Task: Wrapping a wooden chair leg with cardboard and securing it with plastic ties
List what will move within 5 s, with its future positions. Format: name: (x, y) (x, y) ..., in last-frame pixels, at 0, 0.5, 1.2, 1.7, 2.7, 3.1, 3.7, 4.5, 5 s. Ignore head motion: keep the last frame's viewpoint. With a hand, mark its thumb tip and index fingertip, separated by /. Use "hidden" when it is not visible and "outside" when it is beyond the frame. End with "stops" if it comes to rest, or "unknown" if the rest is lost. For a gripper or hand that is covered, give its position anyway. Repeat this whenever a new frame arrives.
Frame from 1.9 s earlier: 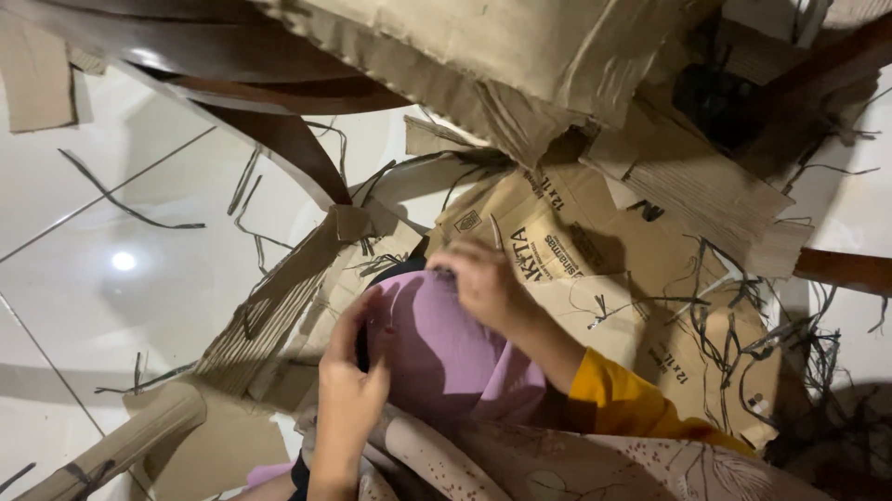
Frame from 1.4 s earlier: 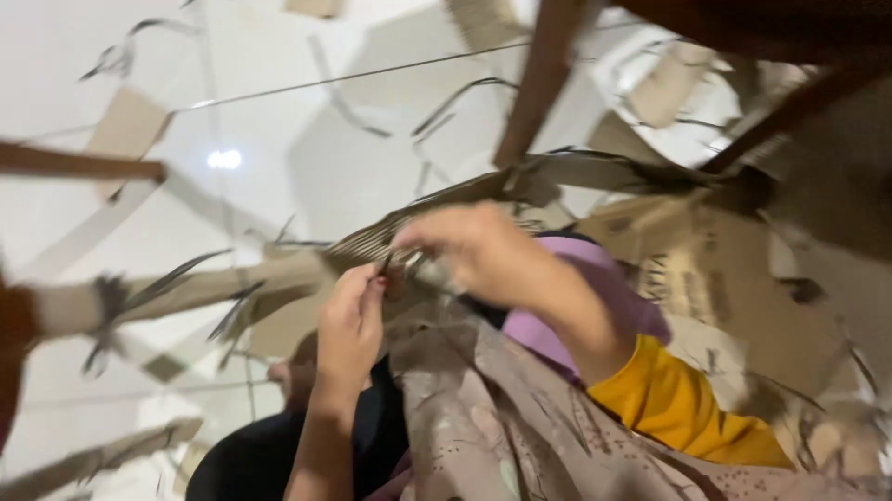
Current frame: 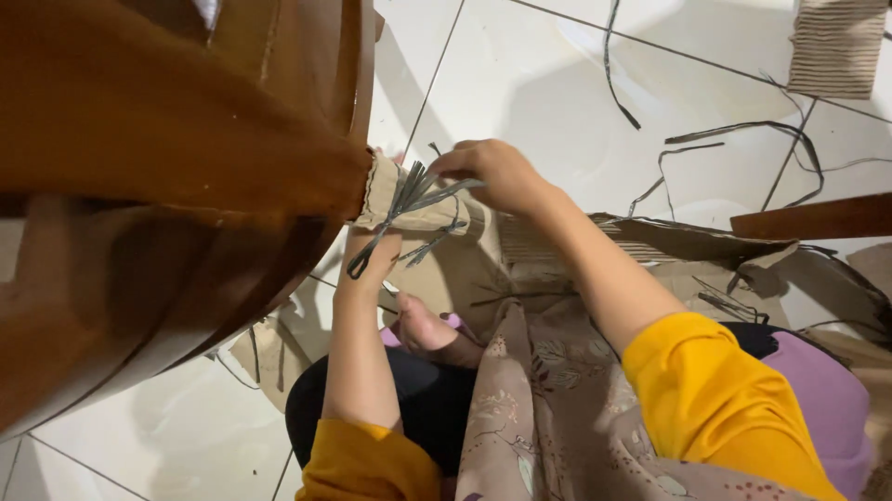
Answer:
dark plastic tie strip: (510, 205) (485, 210) (483, 260) (497, 240) (493, 246) (485, 246) (477, 224) (478, 207) (483, 219)
left hand: (394, 210)/(391, 206) (441, 256)/(429, 259) (485, 235)/(475, 240) (488, 242)/(481, 246) (482, 254)/(466, 252) (471, 261)/(472, 256) (470, 271)/(469, 295) (471, 239)/(468, 246) (477, 229)/(484, 226)
right hand: (460, 178)/(429, 171) (500, 220)/(492, 222) (479, 275)/(477, 278) (481, 255)/(485, 227) (490, 241)/(493, 234) (490, 248)/(490, 241) (499, 220)/(498, 221) (489, 181)/(486, 186) (518, 195)/(511, 197)

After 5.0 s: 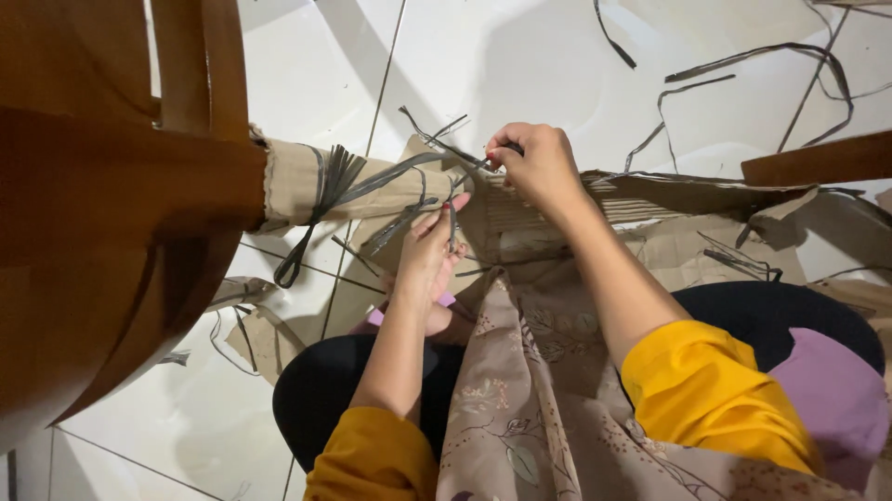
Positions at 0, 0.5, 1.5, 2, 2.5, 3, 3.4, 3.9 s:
dark plastic tie strip: (459, 186) (463, 179) (475, 201) (476, 198) (460, 198) (455, 193) stops
left hand: (453, 198)/(463, 193) (469, 202)/(456, 196) (471, 200)/(473, 196) (472, 202)/(463, 202) (472, 206)/(463, 205) (464, 207)/(457, 203) (461, 204)/(457, 208) (460, 204)/(458, 214)
right hand: (495, 157)/(487, 159) (496, 150)/(489, 151) (478, 224)/(482, 188) (472, 205)/(466, 191) (465, 209)/(468, 199) (457, 203)/(460, 183) (455, 202)/(459, 185) (465, 198)/(457, 195)

